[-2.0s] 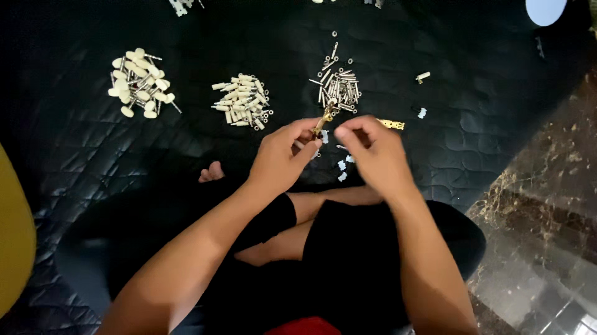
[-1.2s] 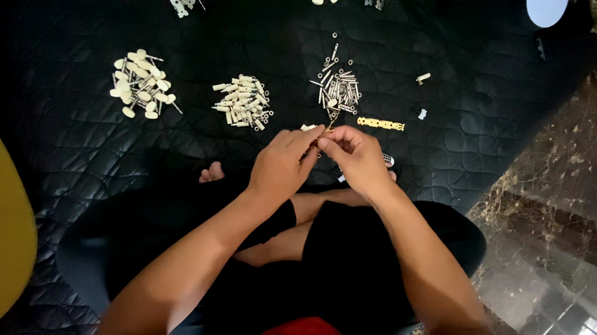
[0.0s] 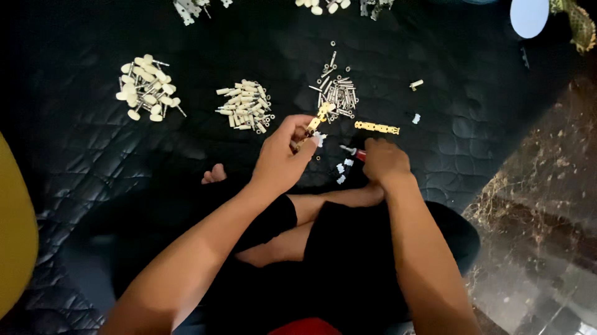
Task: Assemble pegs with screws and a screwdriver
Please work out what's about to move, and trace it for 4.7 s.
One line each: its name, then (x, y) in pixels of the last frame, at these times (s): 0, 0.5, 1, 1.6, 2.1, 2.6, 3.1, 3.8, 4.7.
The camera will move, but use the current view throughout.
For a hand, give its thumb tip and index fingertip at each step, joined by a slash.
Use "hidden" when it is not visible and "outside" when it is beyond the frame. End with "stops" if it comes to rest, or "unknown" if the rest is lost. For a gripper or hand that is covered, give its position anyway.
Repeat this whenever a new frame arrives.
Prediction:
gold tuner mounting plate: (314, 124) (308, 112) (308, 111) (308, 112) (307, 112) (319, 125) (321, 127) stops
American flag pattern screwdriver: (363, 155) (347, 149) (351, 150) (351, 148) (355, 136) (358, 141) (360, 137) (363, 135) (368, 135)
left hand: (314, 139)/(312, 121) (303, 127)/(305, 116) (304, 127)/(304, 113) (307, 127)/(306, 113) (305, 127)/(301, 112) (313, 139)/(315, 129) (316, 143)/(317, 132) stops
right hand: (370, 162)/(370, 153) (345, 158)/(344, 143) (346, 159)/(347, 140) (344, 157)/(348, 140) (364, 146)/(367, 129) (362, 156)/(382, 132) (371, 153)/(390, 133) (377, 149)/(396, 129) (377, 149)/(410, 126)

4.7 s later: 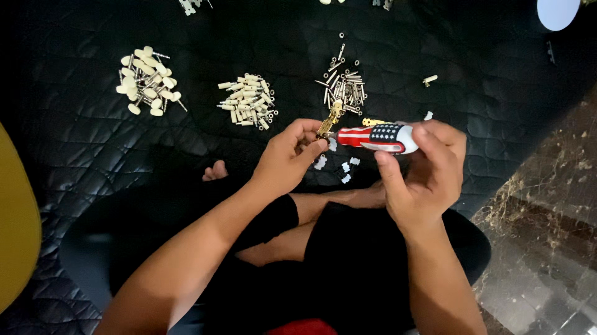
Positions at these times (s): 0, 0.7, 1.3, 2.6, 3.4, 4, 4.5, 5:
gold tuner mounting plate: (326, 125) (326, 127) (322, 123) (325, 129) (314, 126) (317, 127) stops
American flag pattern screwdriver: (371, 138) (386, 136) (385, 153) (399, 152) stops
white-headed tuning key: (332, 144) (331, 146) (328, 139) (326, 136) (322, 135) (324, 136) stops
left hand: (319, 141)/(322, 129) (322, 142)/(323, 129) (317, 140)/(317, 126) (319, 147)/(322, 129) (314, 142)/(308, 125) stops
right hand: (381, 152)/(418, 129) (401, 150)/(441, 128) (397, 156)/(404, 145) (339, 143)/(340, 141) (425, 94)/(425, 95) (429, 93)/(429, 94) (416, 93)/(417, 91) (405, 90)/(409, 80)

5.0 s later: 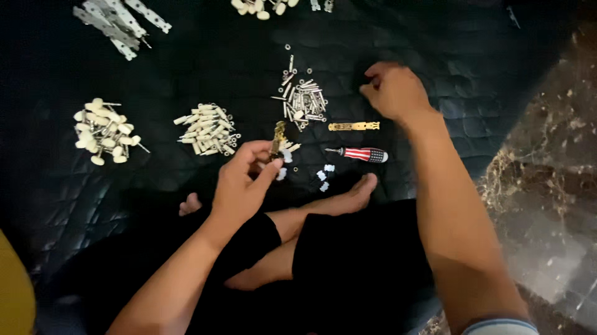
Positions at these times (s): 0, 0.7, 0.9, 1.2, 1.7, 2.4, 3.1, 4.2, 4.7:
gold tuner mounting plate: (276, 145) (280, 165) (274, 158) (272, 154) (273, 154) (274, 153) (274, 149) (271, 147) (269, 146)
cream cylindrical roller peg: hidden hidden (361, 106) (451, 74) (441, 70) (430, 79) (398, 85) (387, 88) (388, 87)
white-headed tuning key: (286, 155) (289, 189) (284, 179) (284, 175) (286, 176) (287, 176) (288, 170) (285, 160) (282, 159)
left hand: (278, 162)/(269, 146) (274, 178)/(279, 161) (267, 172)/(270, 155) (266, 167)/(272, 151) (268, 168)/(274, 152) (268, 166)/(274, 151) (270, 165)/(272, 150) (270, 164)/(271, 142) (269, 163)/(269, 140)
right hand: (363, 89)/(366, 78) (299, 164)/(293, 163) (367, 117)/(351, 108) (458, 75)/(446, 71) (441, 74)/(436, 52) (428, 79)/(437, 72) (403, 90)/(401, 86) (396, 87)/(392, 84) (412, 84)/(414, 87)

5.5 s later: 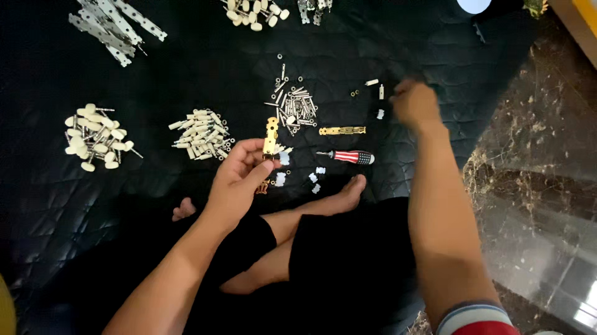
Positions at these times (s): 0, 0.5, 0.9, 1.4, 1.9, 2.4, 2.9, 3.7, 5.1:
gold tuner mounting plate: (269, 147) (272, 146) (287, 158) (273, 151) (255, 133) (250, 123) (253, 120) (260, 120) (259, 122)
American flag pattern screwdriver: (348, 156) (348, 156) (348, 156) (348, 156) (348, 156) (346, 154) (293, 174) stops
white-headed tuning key: (284, 158) (283, 155) (295, 169) (352, 133) (379, 116) (375, 123) stops
left hand: (270, 164)/(268, 144) (273, 164)/(271, 143) (286, 172)/(284, 153) (275, 167)/(276, 151) (252, 148)/(259, 144) (249, 146)/(253, 136) (254, 150)/(254, 132) (259, 153)/(259, 129) (254, 155)/(254, 130)
right hand: (395, 95)/(400, 88) (348, 96)/(354, 89) (300, 180)/(298, 177) (323, 139)/(323, 137) (388, 118)/(397, 112) (355, 162)/(355, 149) (298, 190)/(307, 165) (295, 182)/(297, 161) (292, 192)/(285, 171)

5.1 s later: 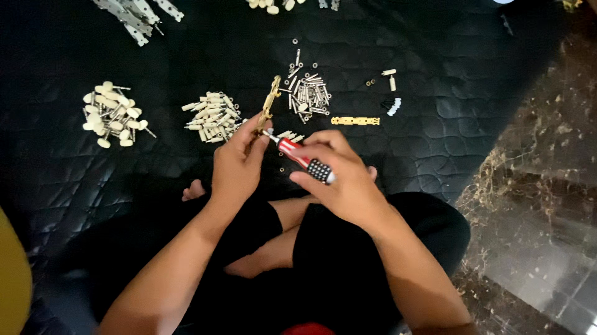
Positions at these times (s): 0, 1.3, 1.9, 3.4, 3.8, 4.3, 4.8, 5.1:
gold tuner mounting plate: (269, 104) (292, 115) (297, 120) (286, 112) stops
American flag pattern screwdriver: (301, 156) (246, 144) (246, 145) (199, 143) (200, 145) (200, 136) (218, 137) (221, 146)
left hand: (262, 137)/(263, 112) (282, 147)/(282, 124) (287, 153)/(289, 130) (285, 148)/(282, 129) (284, 146)/(281, 126) (285, 147)/(282, 130) (282, 145)/(279, 129) (286, 148)/(284, 133)
right hand: (298, 175)/(292, 153) (336, 155)/(331, 143) (328, 156)/(333, 145) (326, 161)/(349, 148) (325, 163)/(349, 156) (334, 161)/(346, 152) (321, 164)/(338, 159) (319, 175)/(340, 162)

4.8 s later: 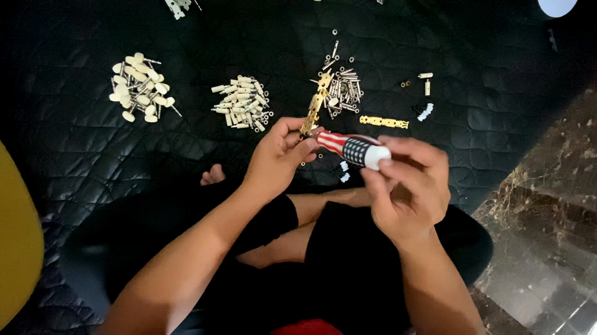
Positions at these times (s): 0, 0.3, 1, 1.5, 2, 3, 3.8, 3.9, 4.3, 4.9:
gold tuner mounting plate: (315, 104) (319, 107) (320, 108) (323, 110) (320, 105) (303, 91) (307, 96) (306, 95) (290, 87) (215, 43)
American flag pattern screwdriver: (347, 147) (346, 155) (348, 152) (353, 150) (352, 146) (345, 151) (362, 147) (371, 143) (369, 138) (326, 127)
left hand: (313, 141)/(311, 124) (316, 145)/(315, 128) (320, 150)/(312, 128) (319, 152)/(317, 129) (315, 143)/(314, 123) (295, 127)/(293, 105) (306, 135)/(304, 114) (304, 135)/(303, 114) (296, 128)/(293, 108) (235, 87)/(224, 64)
right hand: (360, 168)/(380, 164) (357, 178)/(382, 168) (358, 174)/(378, 170) (373, 167)/(388, 160) (367, 167)/(384, 161) (344, 173)/(347, 140) (366, 154)/(368, 140) (379, 150)/(381, 135) (376, 140)/(372, 129) (331, 128)/(329, 118)

